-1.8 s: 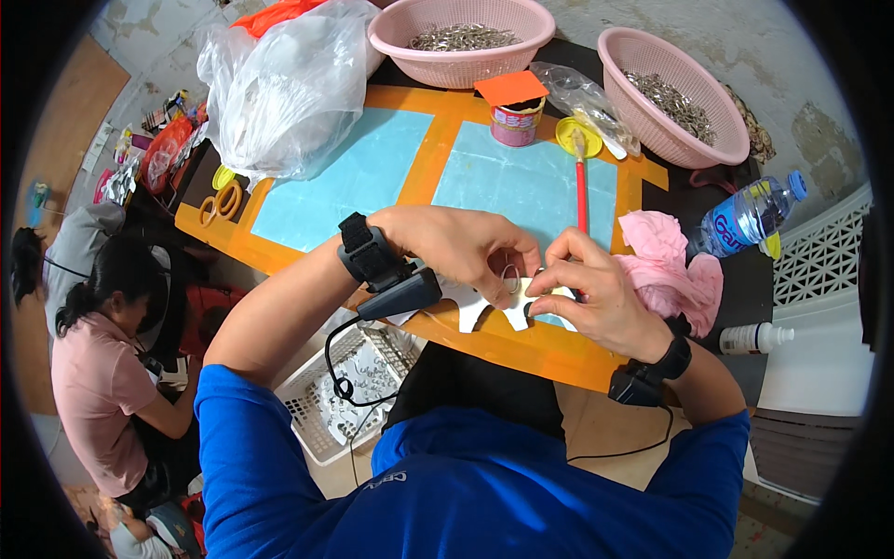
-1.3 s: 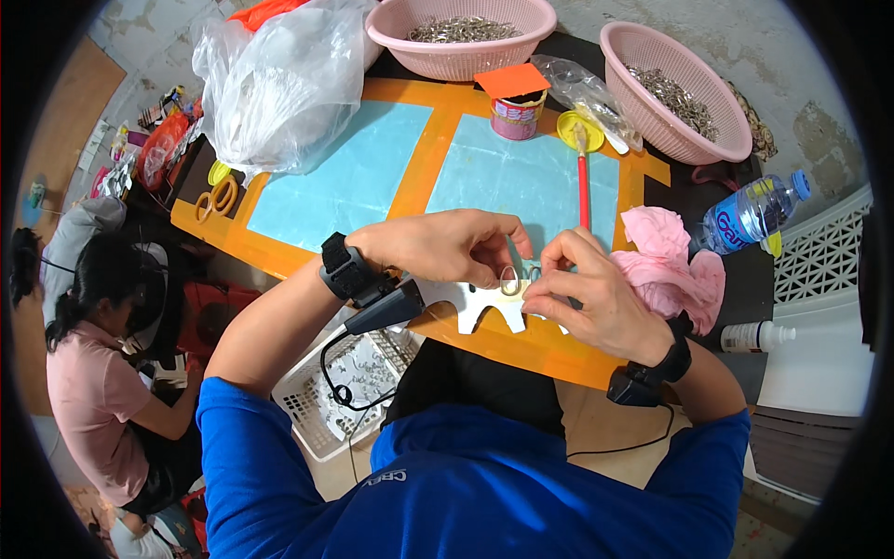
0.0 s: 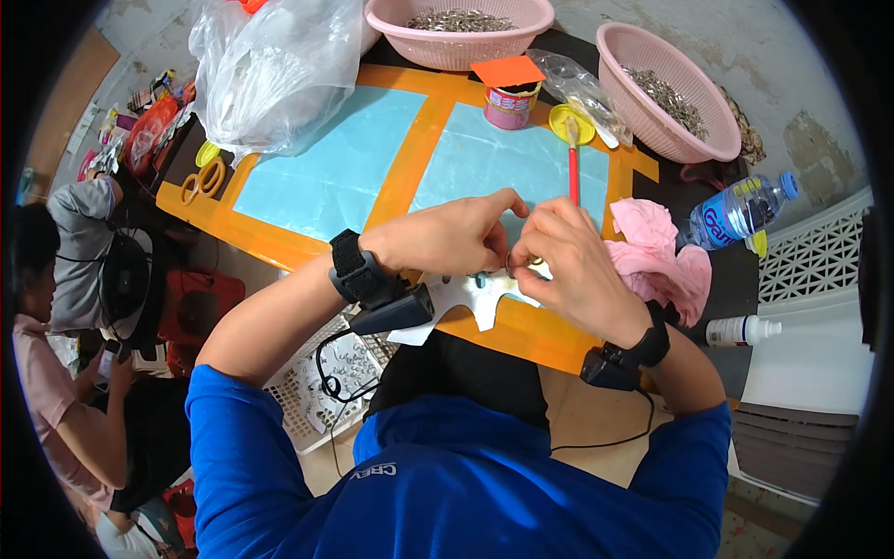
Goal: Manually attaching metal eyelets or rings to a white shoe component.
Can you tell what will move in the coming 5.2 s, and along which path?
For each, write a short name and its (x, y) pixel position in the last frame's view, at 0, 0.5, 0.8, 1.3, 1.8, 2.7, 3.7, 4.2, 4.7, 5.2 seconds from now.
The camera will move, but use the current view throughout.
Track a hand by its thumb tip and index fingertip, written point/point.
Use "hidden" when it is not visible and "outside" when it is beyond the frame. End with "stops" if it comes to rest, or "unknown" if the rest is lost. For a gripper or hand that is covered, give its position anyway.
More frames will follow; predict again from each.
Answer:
white shoe component: (472, 296) (490, 303) (498, 295) (502, 292) (477, 293) (469, 284) stops
left hand: (498, 264)/(522, 221) (492, 288)/(510, 242) (502, 286)/(508, 250) (504, 286)/(504, 255) (506, 313)/(520, 287) (509, 316)/(520, 290) (509, 326)/(521, 297) (511, 323)/(525, 295) (513, 327)/(529, 300) (515, 332)/(531, 303)
right hand: (521, 273)/(528, 265) (521, 270)/(528, 263) (524, 270)/(530, 262) (526, 281)/(524, 265) (527, 266)/(513, 246) (535, 271)/(533, 248) (535, 283)/(533, 254) (535, 281)/(529, 258) (542, 286)/(538, 274) (541, 288)/(534, 269)

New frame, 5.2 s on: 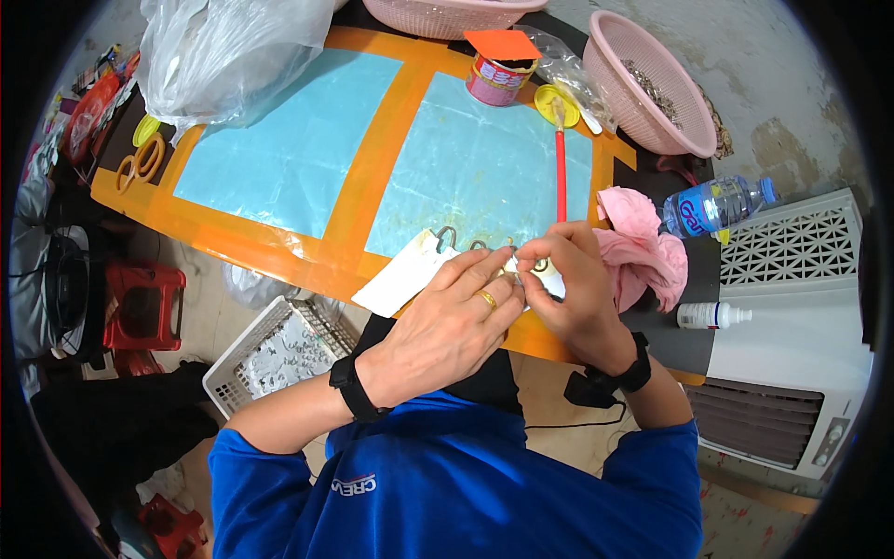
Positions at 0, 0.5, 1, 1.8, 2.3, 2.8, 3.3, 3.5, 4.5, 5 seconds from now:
white shoe component: (450, 270) (445, 272) (441, 275) (438, 271) (440, 272) (443, 271) (441, 270) (443, 268) (481, 282) (485, 283)
left hand: (499, 322)/(518, 291) (495, 323)/(518, 293) (494, 325)/(520, 291) (491, 325)/(514, 294) (493, 325)/(518, 296) (465, 308)/(518, 285) (476, 305)/(513, 274) (468, 292)/(521, 261) (490, 262)/(500, 253) (485, 262)/(496, 242)
right hand: (526, 275)/(522, 257) (517, 271)/(523, 262) (519, 274)/(521, 268) (517, 279)/(523, 270) (524, 277)/(526, 271) (527, 279)/(521, 263) (518, 281)/(526, 274) (519, 282)/(525, 273) (518, 283)/(521, 277) (514, 282)/(516, 276)

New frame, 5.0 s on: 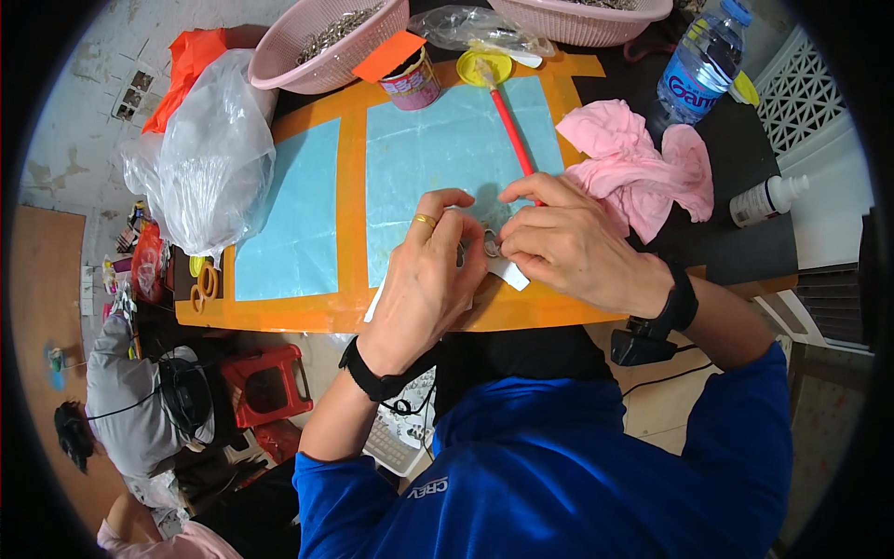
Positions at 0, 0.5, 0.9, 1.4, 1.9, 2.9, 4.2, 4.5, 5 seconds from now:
white shoe component: (486, 271) (483, 274) (479, 274) (483, 270) (484, 268) (458, 271) (481, 275) stops
left hand: (477, 253)/(478, 230) (486, 254)/(490, 239) (486, 251)/(490, 236) (483, 252)/(485, 241) (484, 260)/(487, 224) (481, 278)/(491, 254) (482, 264)/(492, 245) (488, 257)/(488, 239) (481, 237)/(481, 210)
right hand: (517, 258)/(516, 251) (521, 264)/(515, 256) (527, 263)/(522, 257) (532, 261)/(523, 255) (532, 256)/(516, 233) (507, 260)/(501, 233) (515, 253)/(517, 233) stops

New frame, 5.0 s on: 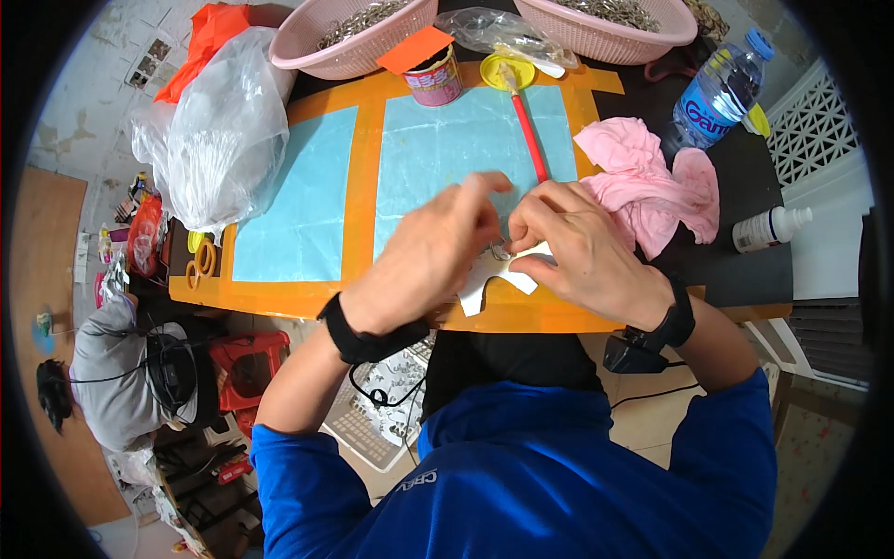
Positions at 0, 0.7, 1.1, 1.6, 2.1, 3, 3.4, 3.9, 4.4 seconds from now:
white shoe component: (489, 273) (486, 276) (494, 275) (489, 275) (491, 276) (494, 273) (467, 277) stops
left hand: (491, 238)/(493, 211) (487, 254)/(493, 232) (481, 276)/(487, 255) (468, 299)/(486, 265) (485, 265)/(496, 244) (477, 296)/(493, 270) (477, 306)/(493, 270) (498, 309)/(513, 265) (508, 304)/(512, 265)
right hand: (520, 260)/(527, 237) (522, 261)/(526, 242) (522, 258)/(523, 240) (518, 264)/(517, 242) (521, 263)/(522, 244) (523, 261)/(517, 241) (520, 263)/(518, 241) (529, 245)/(529, 232) (531, 233)/(513, 234)

